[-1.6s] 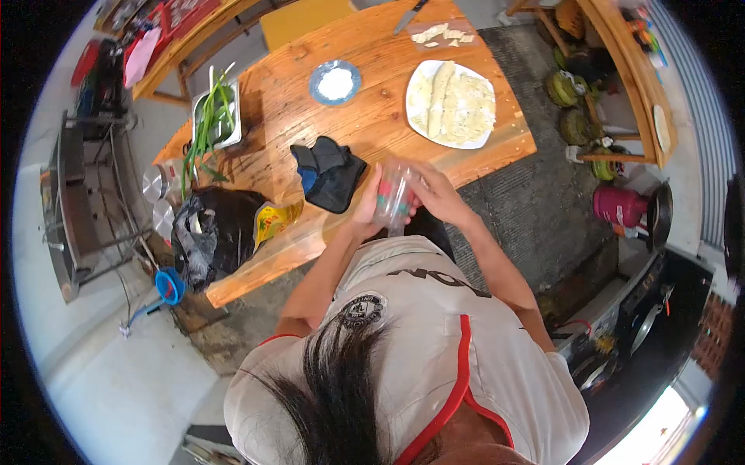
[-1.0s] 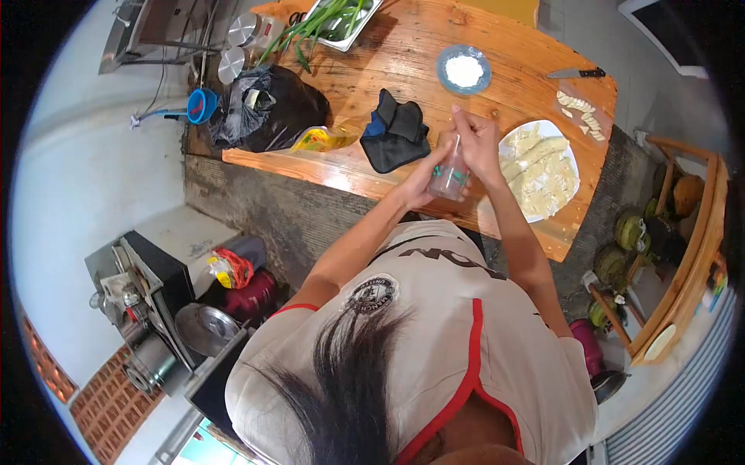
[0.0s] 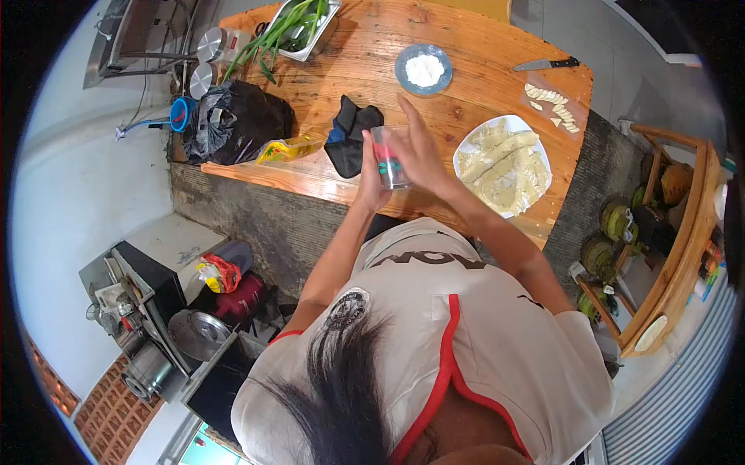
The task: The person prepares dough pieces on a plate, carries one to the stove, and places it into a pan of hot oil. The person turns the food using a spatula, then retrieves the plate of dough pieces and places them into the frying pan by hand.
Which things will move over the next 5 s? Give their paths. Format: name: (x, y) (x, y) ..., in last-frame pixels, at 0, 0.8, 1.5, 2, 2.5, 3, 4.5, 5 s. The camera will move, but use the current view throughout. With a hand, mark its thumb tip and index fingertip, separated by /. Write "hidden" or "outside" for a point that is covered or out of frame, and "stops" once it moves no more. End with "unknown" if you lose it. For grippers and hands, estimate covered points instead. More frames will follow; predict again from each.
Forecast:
clear drinking glass with red and green print: (391, 159) (368, 128) (374, 91) stops
left hand: (359, 133)/(400, 136) (395, 132)/(359, 112) (389, 96)/(364, 76) (431, 170)/(424, 179) (455, 270)/(450, 266) (521, 269)/(513, 265) (488, 178)/(489, 160) (484, 182)/(490, 163)
right hand: (385, 135)/(395, 107) (412, 149)/(409, 160) (441, 195)/(441, 196) (462, 215)/(461, 215) (459, 260)/(439, 248) (536, 330)/(528, 317) (553, 148)/(554, 135) (516, 220)/(525, 210)

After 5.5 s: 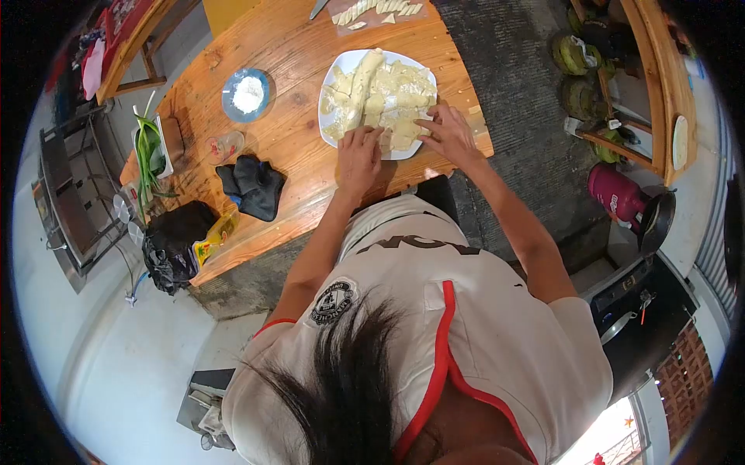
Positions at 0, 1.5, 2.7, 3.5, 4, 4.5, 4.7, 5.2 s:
small flat dough piece: (404, 131) (404, 131) (404, 129) (481, 150) (552, 268) (568, 309) (576, 307) (601, 320)
left hand: (377, 148)/(382, 130) (360, 156)/(363, 150) (391, 140)/(392, 128) (470, 151)/(481, 133) (557, 272)/(562, 263) (572, 311)/(576, 307) (580, 308)/(581, 304) (607, 280)/(606, 276)
right hand: (425, 140)/(421, 124) (427, 137)/(422, 131) (410, 115)/(410, 112) (498, 158)/(492, 150) (560, 279)/(555, 270) (567, 319)/(565, 312) (576, 316)/(574, 311) (601, 326)/(600, 323)

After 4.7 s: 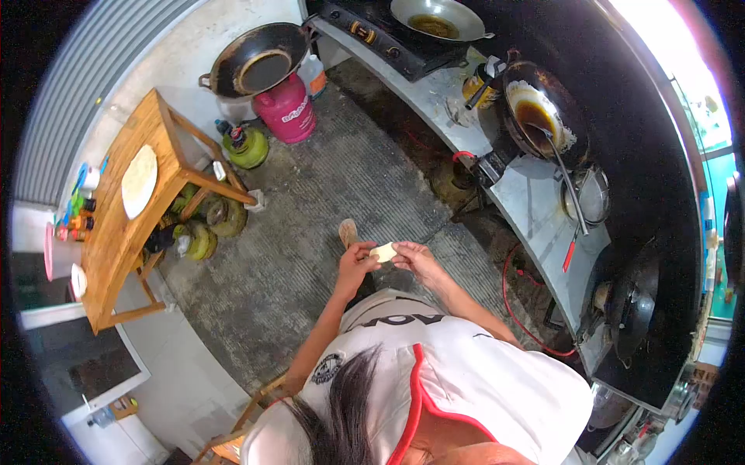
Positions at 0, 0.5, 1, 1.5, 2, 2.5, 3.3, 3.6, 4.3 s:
small flat dough piece: (383, 252) (407, 115) outside (427, 4) (437, 5) (457, 8) (384, 35) (392, 31) (418, 25)
left hand: (376, 257)/(374, 245) (343, 141)/(339, 147) (295, 178)/(299, 183) (311, 143)/(313, 145) (320, 138)/(323, 139) (321, 130)/(324, 135) (326, 133)/(328, 137) (336, 88)/(336, 96) (389, 48)/(394, 57)
right hand: (398, 245)/(394, 247) (415, 109)/(412, 113) outside outside/(429, 1) outside/(439, 2) (461, 1)/(459, 4) (386, 27)/(385, 31) (394, 24)/(392, 28) (422, 16)/(421, 21)

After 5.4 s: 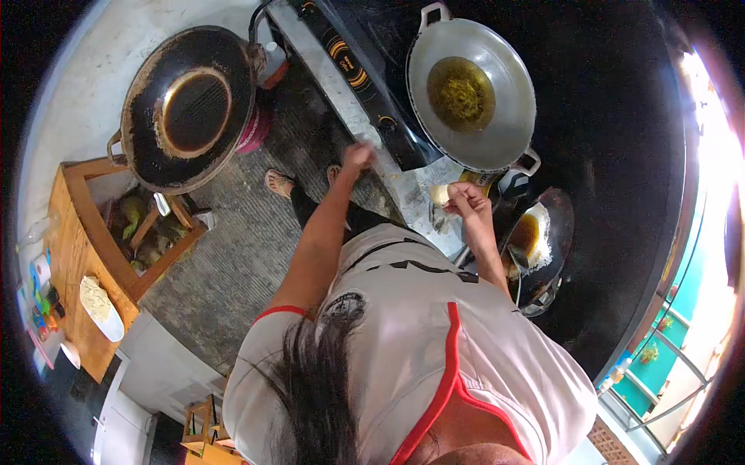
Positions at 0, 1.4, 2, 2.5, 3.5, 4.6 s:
small flat dough piece: (440, 194) (400, 181) (394, 190) (376, 204) (364, 201) (360, 193)
left hand: (371, 142)/(373, 152) (279, 280)/(280, 284) (285, 226)/(292, 232) (371, 199)/(375, 186) (352, 205)/(354, 188) (345, 200)/(347, 177)
right hand: (453, 189)/(448, 192) (409, 176)/(403, 175) (394, 186)/(394, 183) (386, 198)/(383, 192) (388, 195)/(378, 198) (372, 197)/(369, 196)

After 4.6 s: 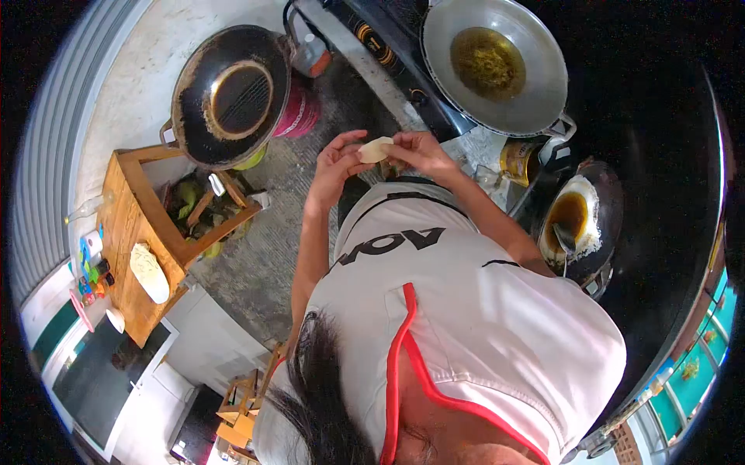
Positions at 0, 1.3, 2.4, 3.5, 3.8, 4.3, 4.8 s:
small flat dough piece: (375, 150) (378, 156) (382, 156) (431, 135) (513, 83) (476, 69) (486, 71)
left hand: (358, 154)/(362, 135) (366, 149)/(365, 139) (371, 159)/(366, 139) (355, 161)/(354, 152) (324, 189)/(323, 186) (330, 206)/(330, 204) (323, 208)/(324, 210)
right hand: (387, 154)/(387, 155) (388, 150)/(388, 155) (391, 154)/(397, 151) (436, 136)/(434, 132) (514, 78)/(514, 76) (484, 67)/(485, 64) (563, 59)/(560, 64)

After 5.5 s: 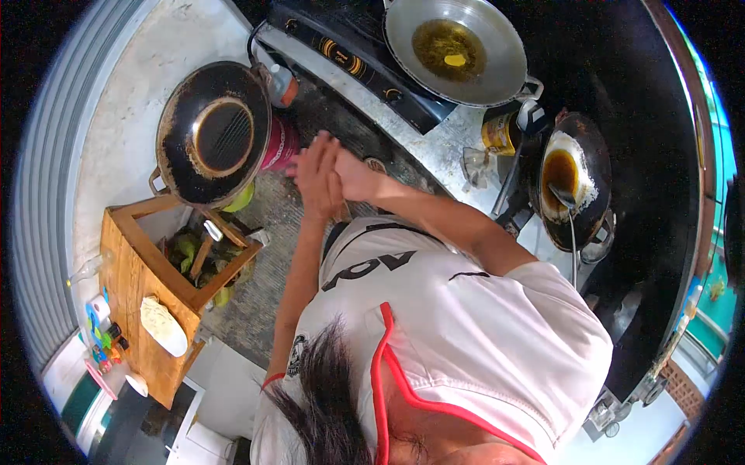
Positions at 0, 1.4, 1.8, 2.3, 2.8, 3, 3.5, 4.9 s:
left hand: (336, 166)/(335, 143) (282, 259)/(280, 263) (298, 244)/(299, 250) (292, 259)/(292, 260) (292, 257)/(294, 259) (293, 261)/(294, 265) (292, 261)/(293, 261) (296, 258)/(298, 259)
right hand: (324, 146)/(296, 153) (400, 241)/(404, 242) (389, 218)/(393, 222) (395, 245)/(398, 243) (383, 242)/(387, 239) (388, 243)/(392, 240) (397, 244)/(397, 244) (394, 237)/(396, 234)

